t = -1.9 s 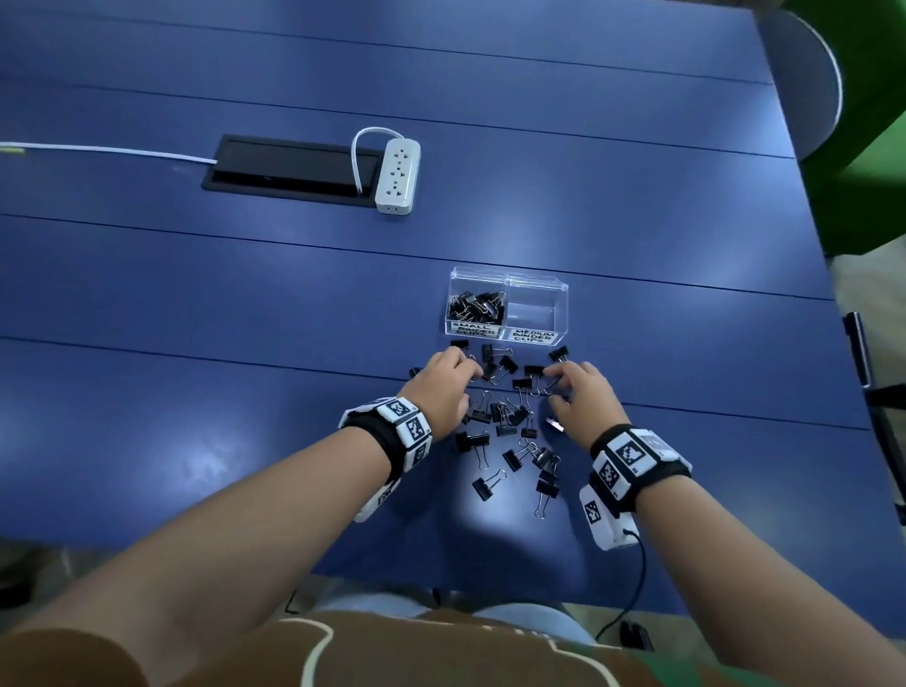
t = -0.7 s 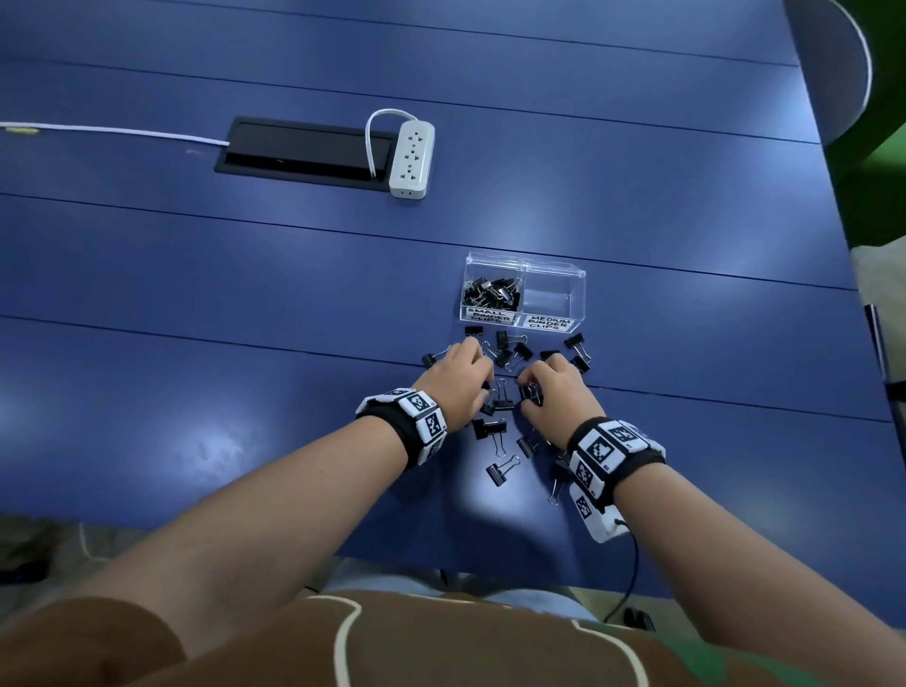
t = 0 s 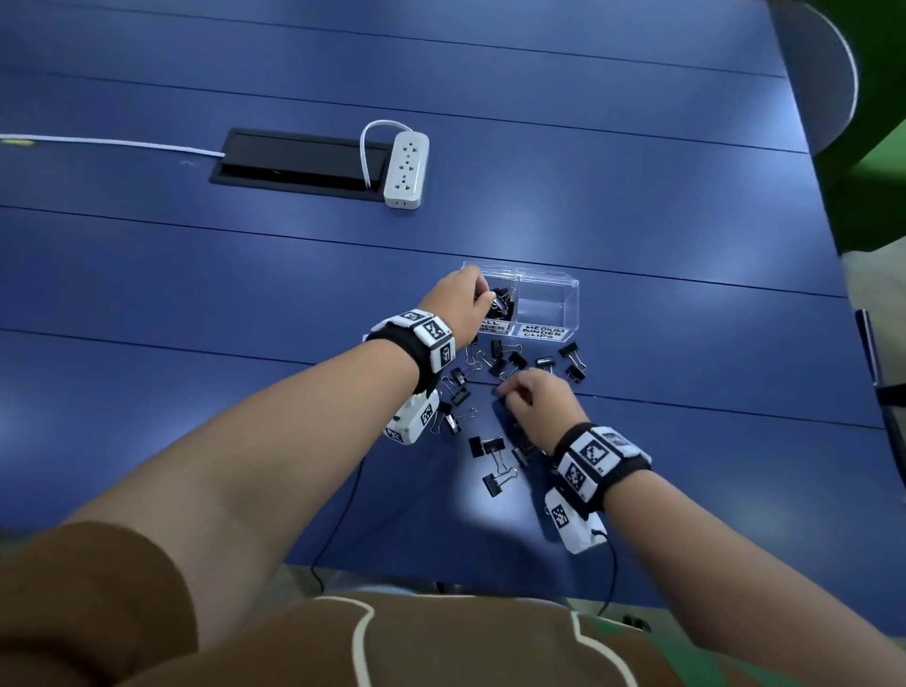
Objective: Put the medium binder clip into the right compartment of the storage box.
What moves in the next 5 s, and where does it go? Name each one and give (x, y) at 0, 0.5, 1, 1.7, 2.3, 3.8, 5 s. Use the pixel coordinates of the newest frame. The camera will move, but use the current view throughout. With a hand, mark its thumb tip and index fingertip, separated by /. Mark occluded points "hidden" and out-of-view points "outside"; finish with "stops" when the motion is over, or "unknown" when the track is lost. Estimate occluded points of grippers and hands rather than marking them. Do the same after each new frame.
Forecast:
left hand: (488, 291)/(482, 293) (457, 378)/(462, 371) (483, 420)/(478, 397) (502, 414)/(502, 409) (472, 390)/(477, 384) (431, 426)/(444, 408) (470, 446)/(483, 437)
right hand: (510, 390)/(499, 393) (511, 293)/(497, 292) (560, 406)/(559, 402) (564, 430)/(564, 421) (551, 438)/(541, 429) (536, 413)/(532, 401) (572, 472)/(555, 456)

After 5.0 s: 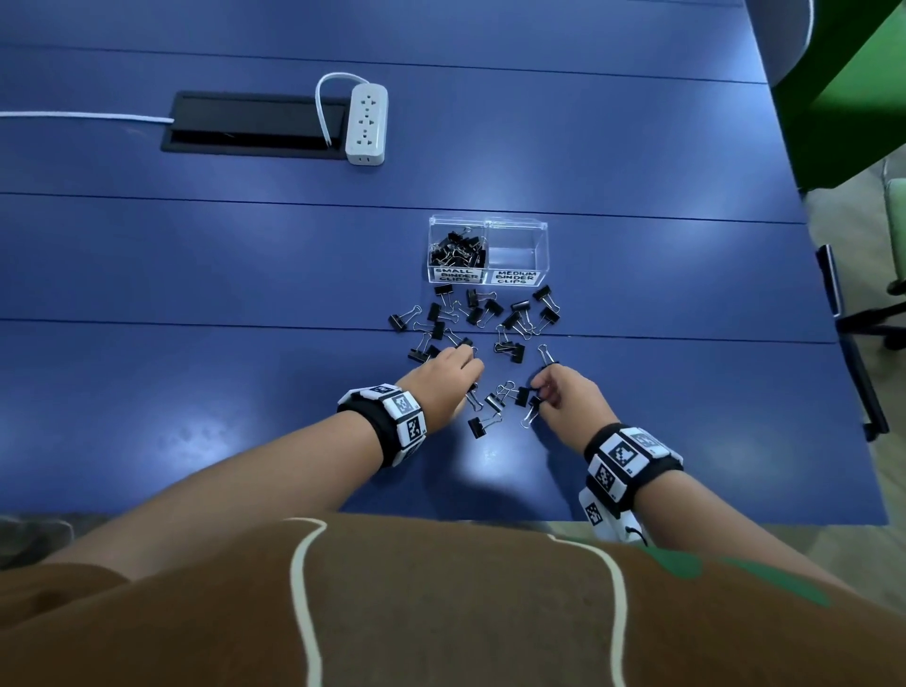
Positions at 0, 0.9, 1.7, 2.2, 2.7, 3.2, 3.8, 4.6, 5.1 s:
black binder clip: (493, 402) (493, 402) (493, 402) (493, 402) (495, 401) (508, 402) (555, 274) hidden hidden
left hand: (453, 391)/(465, 381) (453, 390)/(454, 378) (472, 380)/(478, 374) (468, 379)/(475, 375) (470, 383)/(477, 383) (490, 319)/(491, 319) (513, 246)/(519, 242) (518, 362)/(517, 337) (483, 337)/(493, 315)
right hand: (552, 406)/(534, 392) (487, 283)/(476, 279) (544, 399)/(535, 386) (527, 392)/(518, 373) (509, 410)/(494, 389) (512, 409)/(517, 400) (552, 284)/(568, 276) (544, 375)/(552, 361) (561, 412)/(548, 390)

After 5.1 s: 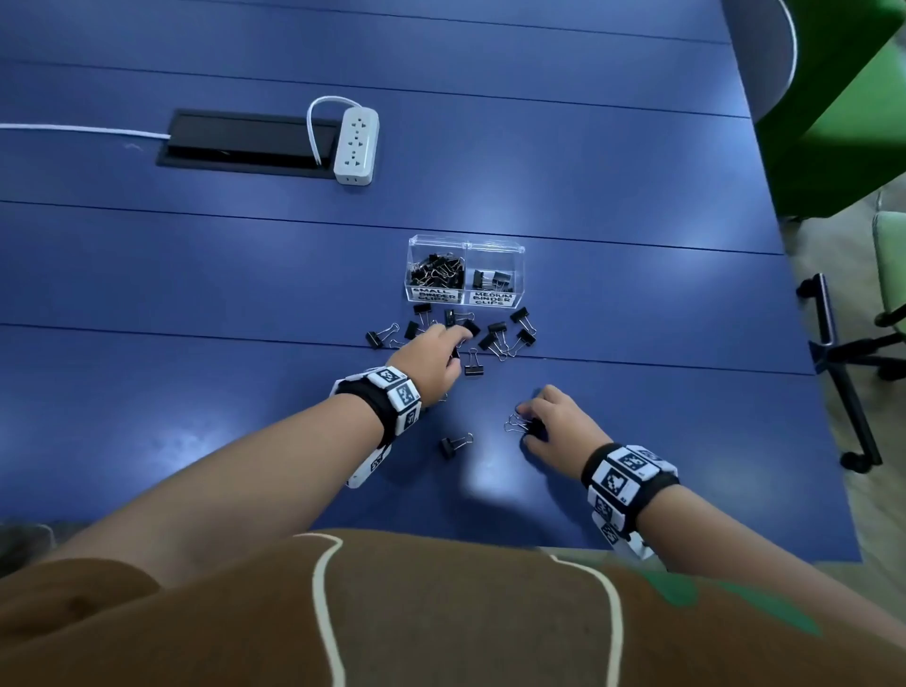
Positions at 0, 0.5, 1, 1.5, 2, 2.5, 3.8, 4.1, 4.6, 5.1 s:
black binder clip: (520, 314) (520, 314) (520, 314) (532, 336) hidden hidden hidden hidden hidden hidden
black binder clip: (525, 337) (525, 337) (525, 337) (525, 337) (525, 337) (547, 349) hidden hidden hidden hidden
black binder clip: (532, 426) (540, 377) hidden hidden hidden hidden hidden hidden hidden hidden
left hand: (456, 357)/(468, 335) (449, 369)/(470, 366) (432, 391)/(457, 379) (450, 371)/(466, 366) (467, 351)/(471, 348) (499, 277)/(504, 273) (382, 330)/(379, 322) (376, 342)/(376, 331) (389, 350)/(381, 336) (390, 351)/(386, 346)
right hand: (531, 435)/(521, 412) (532, 381)/(535, 376) (540, 272)/(535, 268) (518, 346)/(528, 331) (541, 345)/(541, 340) (530, 368)/(538, 356) (491, 342)/(480, 328) (481, 342)/(475, 328) (484, 355)/(486, 351) (486, 264)/(488, 261)

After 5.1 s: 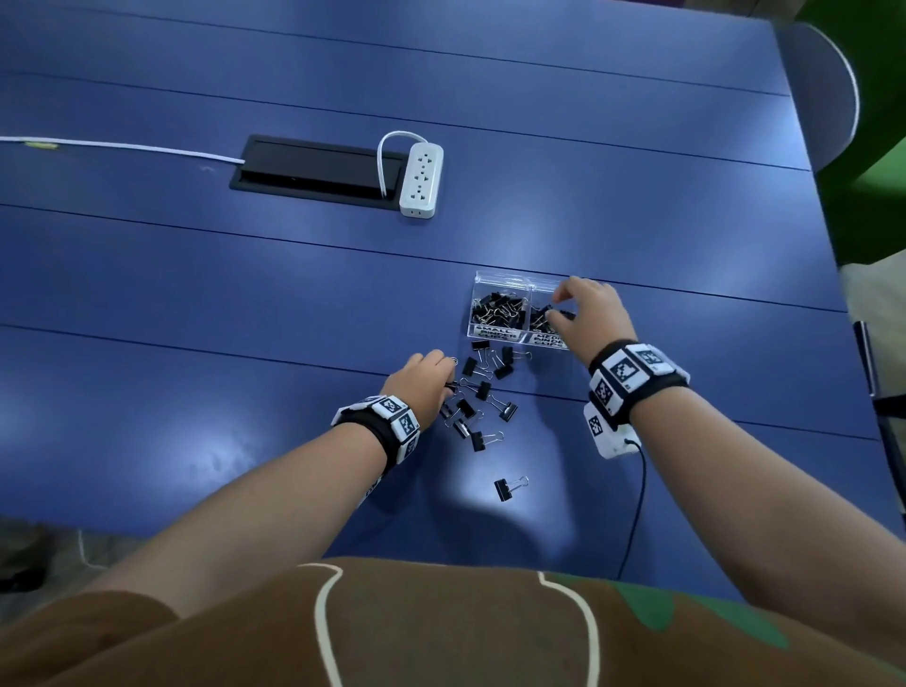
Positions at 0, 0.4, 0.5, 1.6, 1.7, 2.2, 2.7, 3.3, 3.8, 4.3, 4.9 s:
black binder clip: (503, 489) (503, 489) (503, 489) (503, 489) (503, 489) (503, 489) (503, 489) (531, 472) (508, 418) (567, 339) hidden
left hand: (448, 387)/(446, 382) (442, 392)/(444, 383) (444, 394)/(446, 385) (500, 371)/(500, 369) (525, 348)/(527, 346) (538, 329)/(552, 327) (459, 429)/(465, 423) (479, 490)/(484, 471) (451, 418)/(454, 393) (453, 421)/(454, 404) (439, 378)/(439, 366)
right hand: (556, 311)/(558, 307) (513, 385)/(511, 365) (522, 386)/(520, 372) (520, 403)/(520, 395) (531, 406)/(531, 403) (559, 410)/(556, 405) (556, 341)/(551, 332) (517, 483)/(519, 466) (498, 426)/(504, 403) (559, 344)/(560, 335) (474, 393)/(466, 386)

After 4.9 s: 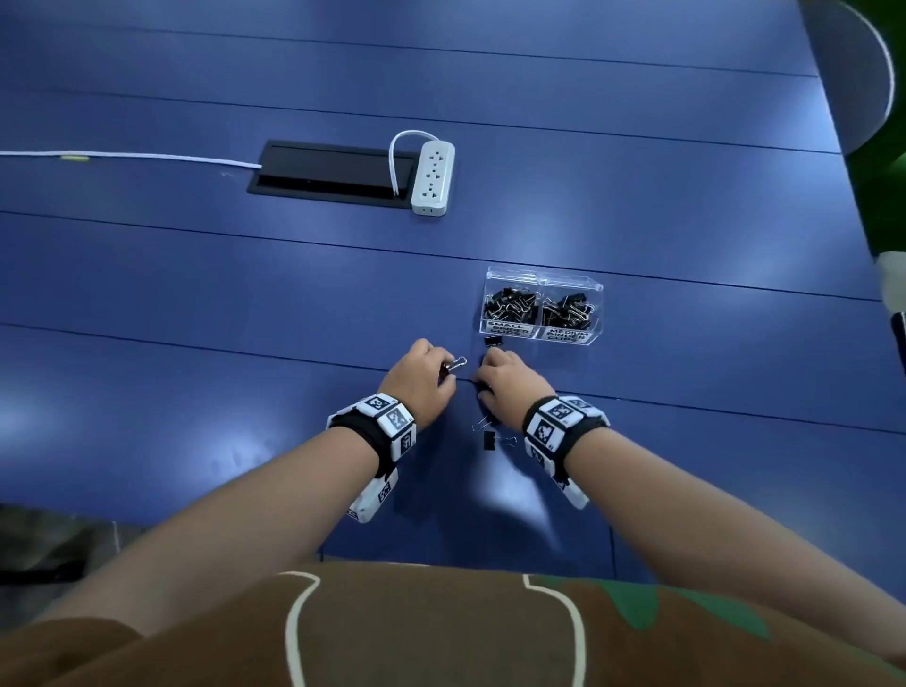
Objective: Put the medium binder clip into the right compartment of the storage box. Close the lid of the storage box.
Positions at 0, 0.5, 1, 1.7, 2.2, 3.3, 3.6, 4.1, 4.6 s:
black binder clip: (493, 341) (551, 378) (555, 379) (555, 379) (510, 354) (503, 382) (510, 372) hidden hidden
black binder clip: (490, 441) (490, 441) (490, 441) (493, 445) (528, 433) (575, 300) hidden hidden hidden
left hand: (451, 374)/(451, 362) (558, 314)/(558, 304) (530, 335)/(534, 332) (485, 420)/(483, 416) (497, 368)/(507, 341) (483, 383)/(493, 381) (496, 380)/(500, 378) (548, 299)/(552, 298) (547, 307)/(549, 309)
right hand: (486, 389)/(479, 383) (565, 402)/(561, 392) (582, 309)/(578, 304) (500, 451)/(481, 438) (539, 442)/(527, 429) (576, 307)/(569, 297) (534, 373)/(534, 366) (542, 401)/(543, 396) (595, 312)/(588, 307)

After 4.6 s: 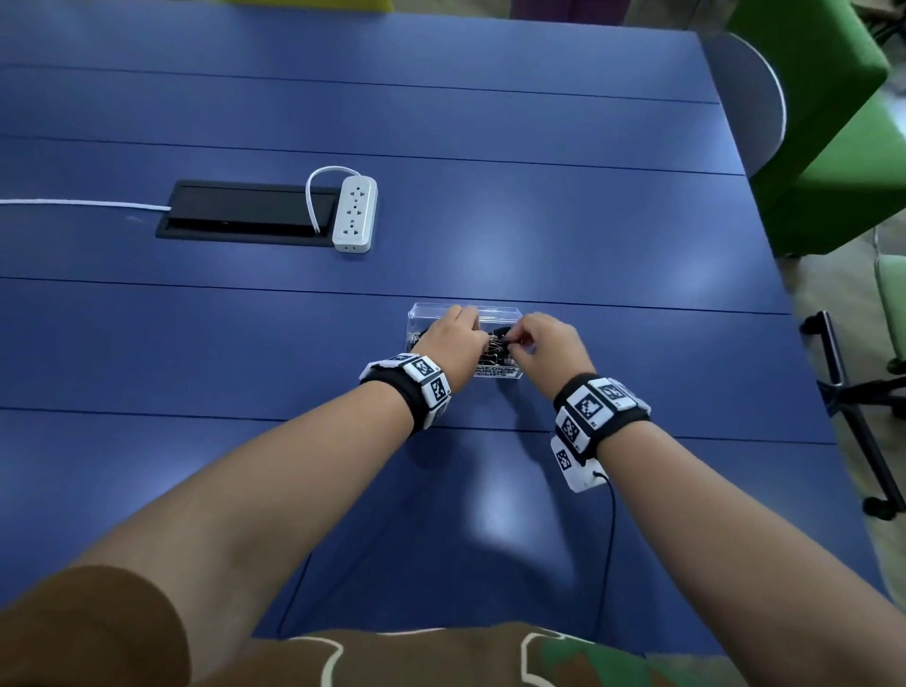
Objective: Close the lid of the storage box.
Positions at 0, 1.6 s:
left hand: (471, 345)/(475, 345) (400, 283)/(412, 288)
right hand: (518, 348)/(511, 344) (523, 353)/(513, 323)

